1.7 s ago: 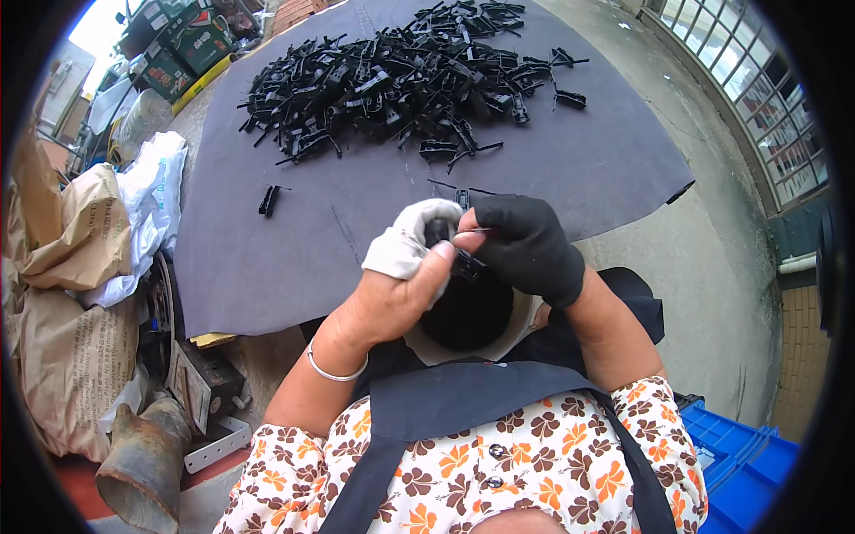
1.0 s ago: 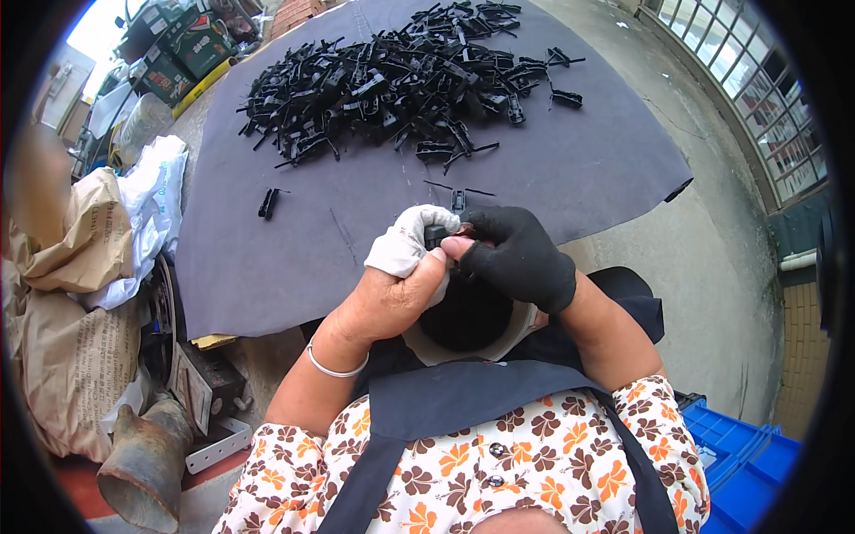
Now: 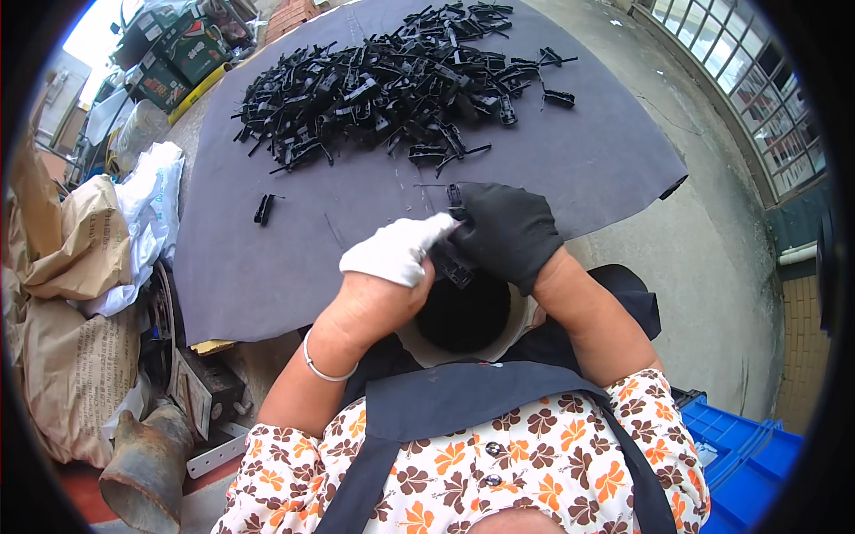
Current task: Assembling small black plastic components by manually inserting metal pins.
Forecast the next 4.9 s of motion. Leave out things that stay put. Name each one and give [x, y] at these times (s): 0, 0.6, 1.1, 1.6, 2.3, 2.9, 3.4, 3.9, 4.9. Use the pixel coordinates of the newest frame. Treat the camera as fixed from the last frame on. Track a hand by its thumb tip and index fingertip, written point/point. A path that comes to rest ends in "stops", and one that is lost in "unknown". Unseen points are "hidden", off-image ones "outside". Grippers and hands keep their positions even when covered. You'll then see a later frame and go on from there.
black plastic clip: [456, 200] [455, 257] [444, 229] [439, 232] [435, 234] [436, 236] [412, 251] hidden hidden
black plastic clip: hidden hidden hidden hidden hidden hidden hidden [422, 187] [435, 222]
left hand: [425, 250]/[447, 229] [451, 263]/[460, 234] [440, 242]/[446, 220] [441, 244]/[442, 216] [443, 246]/[452, 217] [442, 249]/[447, 226] [422, 265]/[425, 233] [425, 210]/[409, 176] [439, 228]/[439, 201]
right hand: [452, 221]/[472, 206] [473, 278]/[476, 257] [444, 256]/[459, 240] [451, 235]/[444, 238] [456, 240]/[456, 234] [452, 240]/[443, 243] [442, 246]/[442, 248] [469, 220]/[461, 209] [446, 220]/[436, 222]

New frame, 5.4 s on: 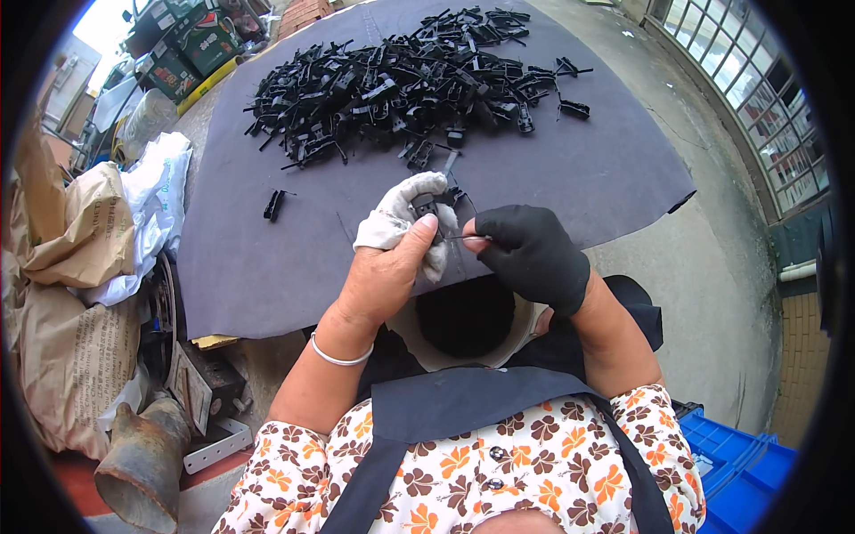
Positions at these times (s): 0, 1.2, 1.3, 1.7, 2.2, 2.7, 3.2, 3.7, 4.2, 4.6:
black plastic clip: [425, 208] [449, 244] [448, 251] hidden hidden hidden hidden hidden hidden hidden
black plastic clip: hidden [469, 223] [469, 223] [469, 223] [466, 242] [457, 241] [424, 222] [447, 242] [451, 291] hidden
black plastic clip: [453, 196] [453, 196] [453, 196] [453, 196] [453, 196] [453, 196] [453, 196] [453, 196] [453, 196] [462, 212]
left hand: [436, 217]/[440, 184] [458, 254]/[465, 226] [451, 267]/[460, 239] [453, 275]/[450, 256] [458, 260]/[461, 233] [458, 255]/[459, 228] [430, 228]/[430, 200] [453, 257]/[459, 239] [456, 290]/[450, 251] [440, 279]/[486, 258]
right hand: [472, 244]/[467, 228] [463, 246]/[459, 251] [458, 256]/[456, 259] [512, 235]/[512, 217] [470, 256]/[480, 251] [466, 241]/[462, 242] [480, 252]/[481, 242] [470, 250]/[471, 259] [487, 221]/[496, 219] [502, 227]/[501, 223]

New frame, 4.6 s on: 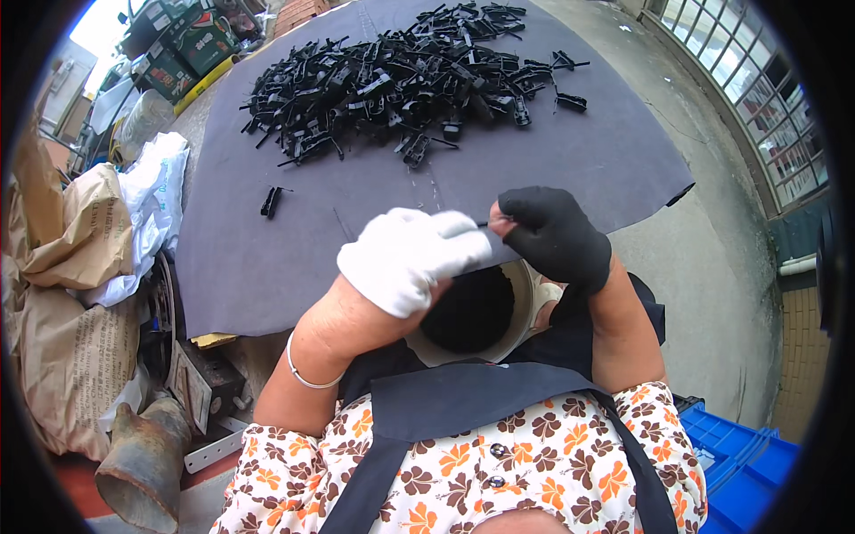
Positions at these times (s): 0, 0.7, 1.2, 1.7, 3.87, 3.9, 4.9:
black plastic clip: [454, 208] [469, 233] [454, 231] [453, 238] hidden hidden hidden
bunch of black plastic clips: [437, 100] [437, 100] [437, 100] [437, 100] [446, 131] [447, 138] [419, 150]
left hand: [436, 275]/[482, 253] [460, 239]/[461, 213] [451, 244]/[450, 210] [454, 252]/[453, 217] [450, 110]/[436, 89] [456, 119]/[442, 97] [403, 194]/[417, 157]
right hand: [497, 221]/[496, 217] [467, 221]/[484, 222] [464, 235]/[456, 237] [459, 239]/[449, 244] [495, 205]/[503, 225] [496, 202]/[503, 222] [495, 173]/[516, 165]

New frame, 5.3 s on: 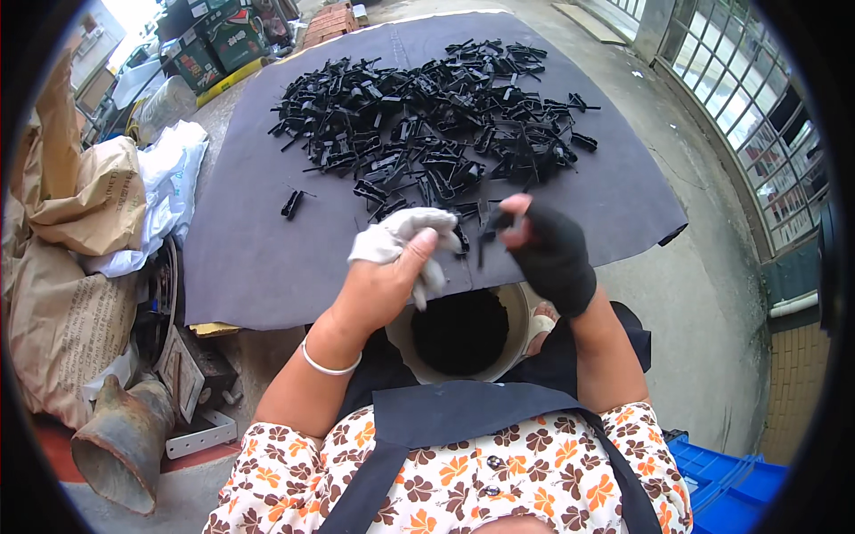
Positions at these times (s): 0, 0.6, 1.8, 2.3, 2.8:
black plastic clip: [492, 230] [472, 261] [455, 259] hidden hidden
left hand: [432, 229]/[449, 226] [469, 277]/[474, 251] [464, 272]/[475, 251] [463, 305]/[467, 276] [443, 258]/[452, 247]
right hand: [503, 234]/[502, 210] [473, 256]/[485, 257] [475, 275]/[470, 268] [473, 256]/[481, 251] [491, 195]/[493, 187]

